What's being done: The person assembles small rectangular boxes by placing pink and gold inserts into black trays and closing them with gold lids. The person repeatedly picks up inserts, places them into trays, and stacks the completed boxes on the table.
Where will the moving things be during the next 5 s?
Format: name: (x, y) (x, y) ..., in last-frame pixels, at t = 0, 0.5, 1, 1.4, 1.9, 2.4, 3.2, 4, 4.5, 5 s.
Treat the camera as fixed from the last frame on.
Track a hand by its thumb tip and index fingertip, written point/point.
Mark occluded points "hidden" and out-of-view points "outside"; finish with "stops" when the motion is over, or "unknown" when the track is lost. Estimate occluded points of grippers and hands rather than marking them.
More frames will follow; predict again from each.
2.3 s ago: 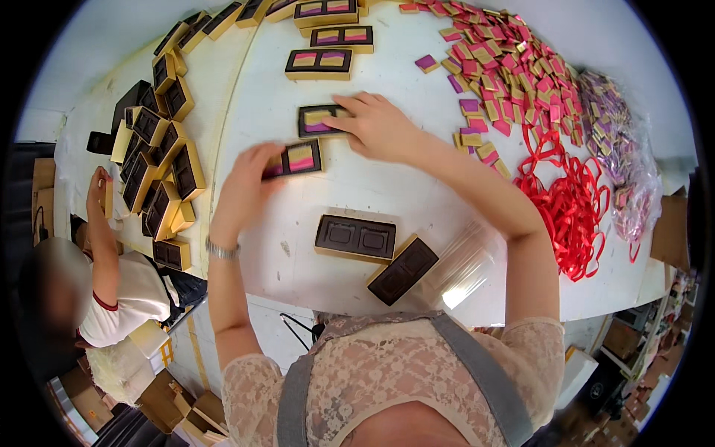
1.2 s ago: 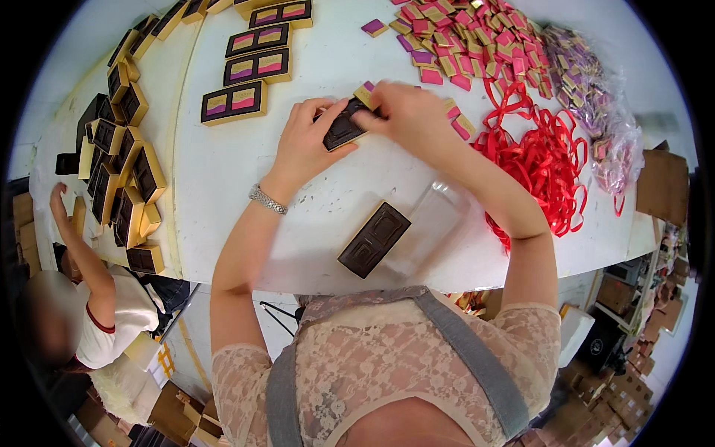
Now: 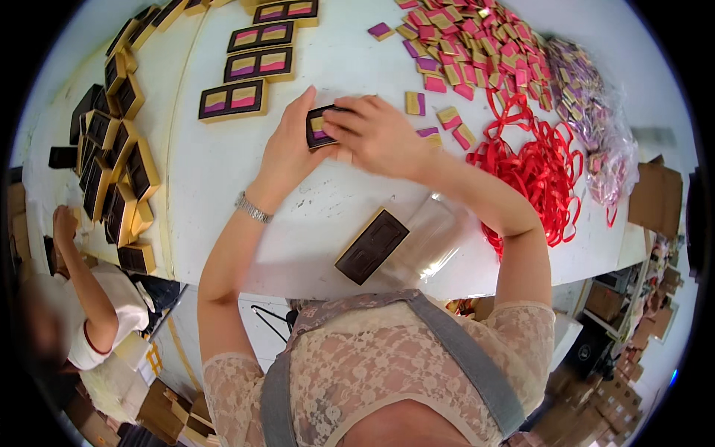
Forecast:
gold box with black tray: (338, 125) (354, 123) (348, 121) (309, 30) (259, 5) stops
gold box with black tray: (372, 246) (372, 246) (372, 246) (372, 246) (343, 152) (354, 139) (366, 136) (228, 49) (231, 34) (231, 34)
gold box with black tray: hidden hidden hidden hidden hidden hidden hidden hidden (270, 216) (378, 169)
gold box with black tray: hidden hidden hidden hidden hidden hidden hidden (129, 206) (195, 164) (195, 164)
purple and gold insert: (322, 126) (337, 128) (335, 125) (291, 64) (244, 5) stops
pink and gold insert: hidden (433, 65) (365, 118) (320, 28) outside stops
purple and gold insert: (414, 103) (414, 103) (414, 103) (414, 103) (414, 103) (404, 94) (350, 137) (217, 48) (216, 34) (216, 34)
pink and gold insert: hidden hidden hidden hidden (451, 119) (438, 115) (413, 108) (242, 47) (241, 28) (241, 28)
purple and gold insert: (381, 31) (381, 31) (381, 31) (381, 31) (381, 31) (381, 31) (381, 31) (381, 31) (384, 66) (388, 116)
left hand: (336, 148)/(316, 92) (340, 150)/(351, 115) (339, 149)/(345, 112) (286, 54)/(301, 17) (334, 179)/(340, 124) (337, 166)/(338, 119) (345, 160)/(356, 125) (133, 228)/(126, 224) (266, 197)/(230, 170) (360, 171)/(351, 139)
right hand: (342, 149)/(326, 136) (431, 79)/(426, 64) (374, 137)/(370, 115) (374, 153)/(362, 125) (365, 143)/(348, 112) (403, 104)/(393, 88) (416, 125)/(408, 108) (258, 64)/(244, 47) (376, 43)/(369, 31) (394, 119)/(381, 100)

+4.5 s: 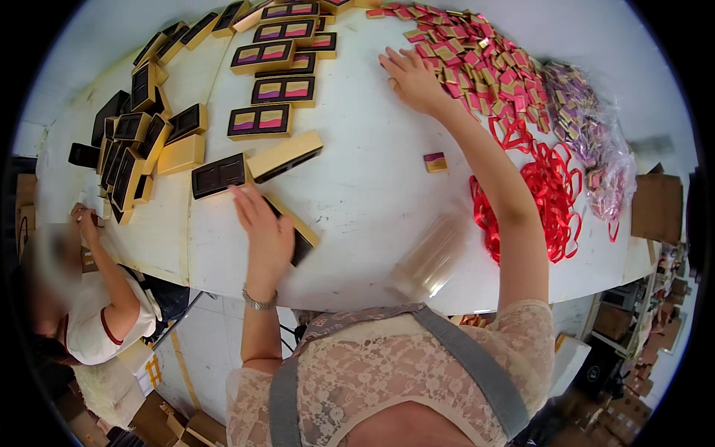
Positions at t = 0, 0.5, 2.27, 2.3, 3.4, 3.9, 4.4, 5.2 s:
gold box with black tray: (288, 229) (390, 188) (370, 56) (373, 41) (346, 26) stops
gold box with black tray: (285, 156) (285, 156) (296, 152) (296, 159) (340, 185) (363, 174) (371, 166) (370, 159)
purple and gold insert: (395, 96) (397, 140) (361, 55) (363, 38) (332, 23) stops
pink and gold insert: hidden hidden (385, 60) (388, 43) (357, 25) stops
purple and gold insert: hidden hidden hidden hidden (394, 75) (395, 119) (356, 168) (356, 161)
left hand: (285, 213)/(252, 185) (372, 192)/(364, 162) (301, 181)/(307, 149) (299, 185)/(305, 154) (333, 204)/(343, 176) (344, 198)/(357, 162) (355, 190)/(356, 147) (352, 181)/(361, 153)
right hand: (387, 75)/(380, 64) (403, 144)/(391, 127) (388, 98)/(383, 77) (386, 70)/(382, 51) (367, 28)/(364, 24) (412, 117)/(400, 107) (368, 194)/(364, 174) (391, 156)/(383, 152)

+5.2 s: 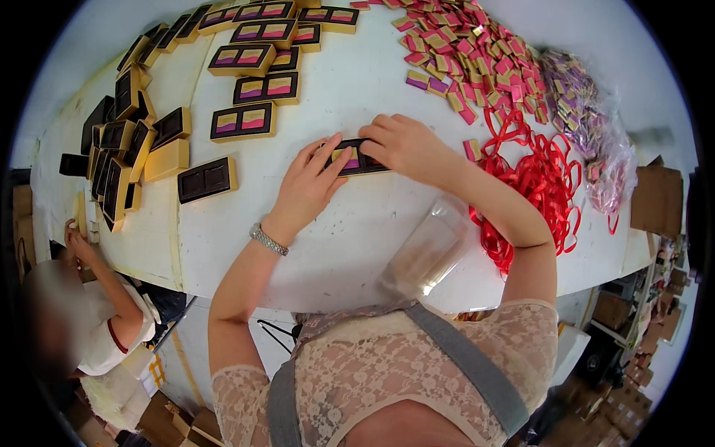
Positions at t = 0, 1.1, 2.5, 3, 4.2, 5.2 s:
gold box with black tray: (360, 156) (350, 170) (290, 8) stops
gold box with black tray: (207, 180) (207, 180) (347, 158) (359, 157) (266, 110) (246, 82)
gold box with black tray: (166, 160) (166, 160) (166, 160) (166, 160) (181, 172) (355, 148)
purple and gold insert: (345, 159) (337, 173) (283, 8) (283, 8) hidden hidden
pink and gold insert: (377, 153) (368, 165) (309, 7) (309, 7) hidden hidden
purple and gold insert: (427, 156) (427, 156) (358, 139) (345, 158) (250, 107) (230, 81)
pink and gold insert: hidden hidden hidden (416, 43) (280, 106) (258, 77)
purple and gold insert: (417, 79) (417, 79) (417, 79) (417, 79) (417, 79) (351, 154)
left hand: (342, 179)/(349, 150) (260, 188)/(228, 148) (338, 185)/(328, 132) (339, 182)/(346, 151) (207, 188)/(192, 145) (343, 174)/(345, 138)
right hand: (382, 152)/(373, 149) (381, 179)/(365, 161) (371, 148)/(361, 142) (420, 59)/(411, 51) (300, 129)/(285, 102) (367, 136)/(378, 122)

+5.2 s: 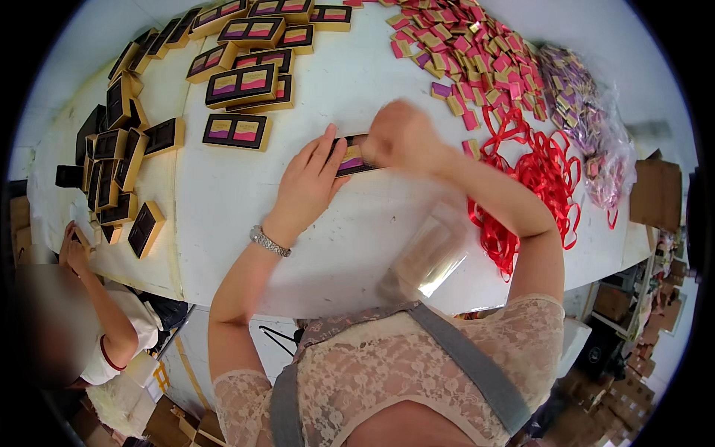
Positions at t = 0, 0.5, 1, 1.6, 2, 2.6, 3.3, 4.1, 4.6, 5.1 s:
gold box with black tray: (355, 154) (366, 154) (365, 151) (363, 152) (340, 152) (245, 55) (245, 55) (245, 55) (245, 55) hidden
gold box with black tray: (146, 229) (146, 229) (146, 229) (146, 229) (146, 229) (300, 198) (366, 148) (369, 150) (319, 135) (248, 40)
gold box with black tray: (162, 136) (162, 136) (162, 136) (162, 136) (162, 136) (162, 136) (162, 136) (162, 136) (166, 133) (267, 203)
purple and gold insert: (351, 158) (354, 156) (353, 154) (353, 152) (326, 153) (230, 54) (230, 54) (230, 54) (230, 54) hidden
pink and gold insert: hidden hidden (394, 99) (384, 148) (358, 148) (258, 50) (258, 50) (258, 50) (258, 50) hidden
pink and gold insert: hidden (386, 64) (386, 64) (386, 64) (386, 64) (393, 69) (365, 148) (353, 153) (303, 134) (234, 35)
purple and gold insert: hidden hidden hidden hidden hidden hidden (444, 92) (381, 149) (338, 132) (261, 35)
left hand: (342, 178)/(344, 141) (347, 179)/(347, 140) (347, 179)/(343, 148) (348, 176)/(340, 130) (286, 178)/(269, 139) (291, 223)/(294, 184) (356, 175)/(364, 138) (355, 176)/(364, 148) (177, 137)/(169, 107) (268, 227)/(277, 186)
right hand: (367, 138)/(378, 124) (405, 89)/(399, 76) (395, 117)/(389, 104) (387, 168)/(385, 149) (357, 159)/(354, 132) (398, 80)/(387, 72) (392, 133)/(387, 113) (388, 157)/(381, 144) (352, 153)/(340, 121) (395, 21)/(401, 19)

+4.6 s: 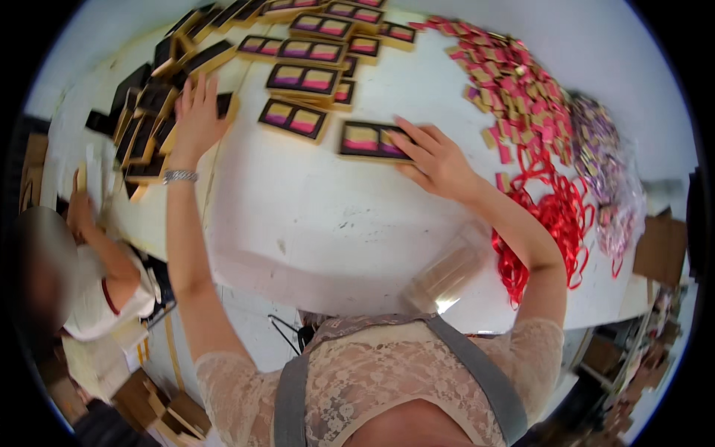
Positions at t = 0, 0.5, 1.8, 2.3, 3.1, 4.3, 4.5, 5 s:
gold box with black tray: (377, 141) (325, 34) stops
gold box with black tray: (216, 108) (309, 196) (396, 179) (399, 176) (397, 178) (307, 61) stops
gold box with black tray: hidden (199, 133) (199, 133) (199, 133) (199, 133) (398, 177) stops
pink and gold insert: (361, 137) (308, 28) stops
purple and gold insert: (393, 142) (338, 33) stops
pink and gold insert: hidden hidden (406, 167) (382, 177) (385, 178) (285, 54) stops
purple and gold insert: hidden hidden (472, 95) (472, 98) (411, 180) (313, 60) stops
pink and gold insert: hidden hidden (436, 104) (436, 104) (436, 104) (423, 133) (396, 175) (394, 175)
left hand: (225, 116)/(223, 84) (302, 220)/(320, 182) (380, 200)/(373, 143) (380, 197)/(397, 170) (380, 198)/(396, 168) (380, 198)/(384, 153) (390, 194)/(391, 147) (378, 197)/(392, 169)
right hand: (397, 164)/(393, 133) (447, 50)/(451, 49) (406, 176)/(403, 166) (458, 102)/(459, 92) (420, 189)/(413, 173) (412, 136)/(406, 124) (386, 174)/(380, 159) (452, 135)/(464, 114)

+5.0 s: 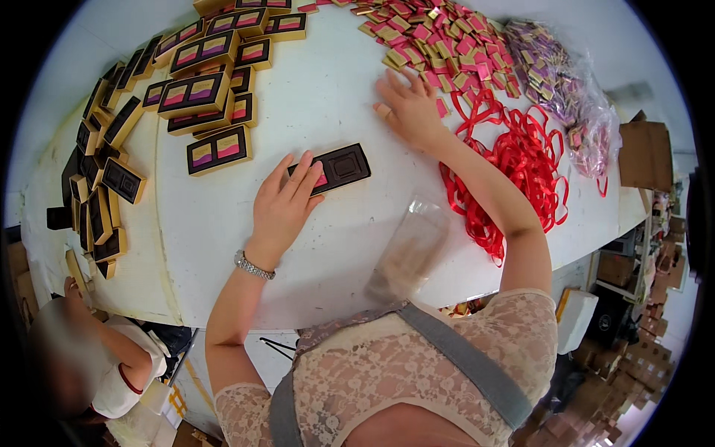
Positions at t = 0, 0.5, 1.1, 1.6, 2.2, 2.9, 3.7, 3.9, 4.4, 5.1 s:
gold box with black tray: (331, 170) (330, 174) (318, 175) (248, 17) hidden hidden hidden hidden hidden hidden
pink and gold insert: (316, 174) (315, 177) (301, 182) hidden hidden hidden hidden hidden hidden hidden
purple and gold insert: hidden (368, 102) (335, 170) (236, 19) hidden hidden hidden hidden hidden hidden
bunch of red ribbons: (506, 170) (506, 170) (506, 170) (506, 170) (524, 188) (547, 175) stops
pile of pink and gold inserts: (438, 45) (438, 45) (438, 45) (438, 45) (438, 45) (423, 41) (397, 38) (385, 40) (390, 36) (390, 36)
plastic bag of purple inserts: (551, 69) (551, 69) (551, 69) (551, 69) (551, 69) (551, 69) (551, 69) (559, 71) (560, 76) (519, 101)
left hand: (316, 197)/(318, 166) (312, 198)/(314, 171) (307, 203)/(309, 173) (221, 199)/(204, 171) (457, 139)/(469, 92) (439, 72)/(446, 47) (482, 131)/(500, 102) (425, 106)/(438, 79) (472, 84)/(479, 45) (510, 113)/(472, 54)
right hand: (378, 105)/(386, 80) (373, 111)/(367, 96) (348, 193)/(335, 171) (241, 47)/(249, 13) (523, 171)/(524, 152) (457, 37)/(464, 28) (474, 61)/(475, 54) (514, 39)/(510, 39) (533, 61)/(532, 72) (548, 94)/(555, 98)

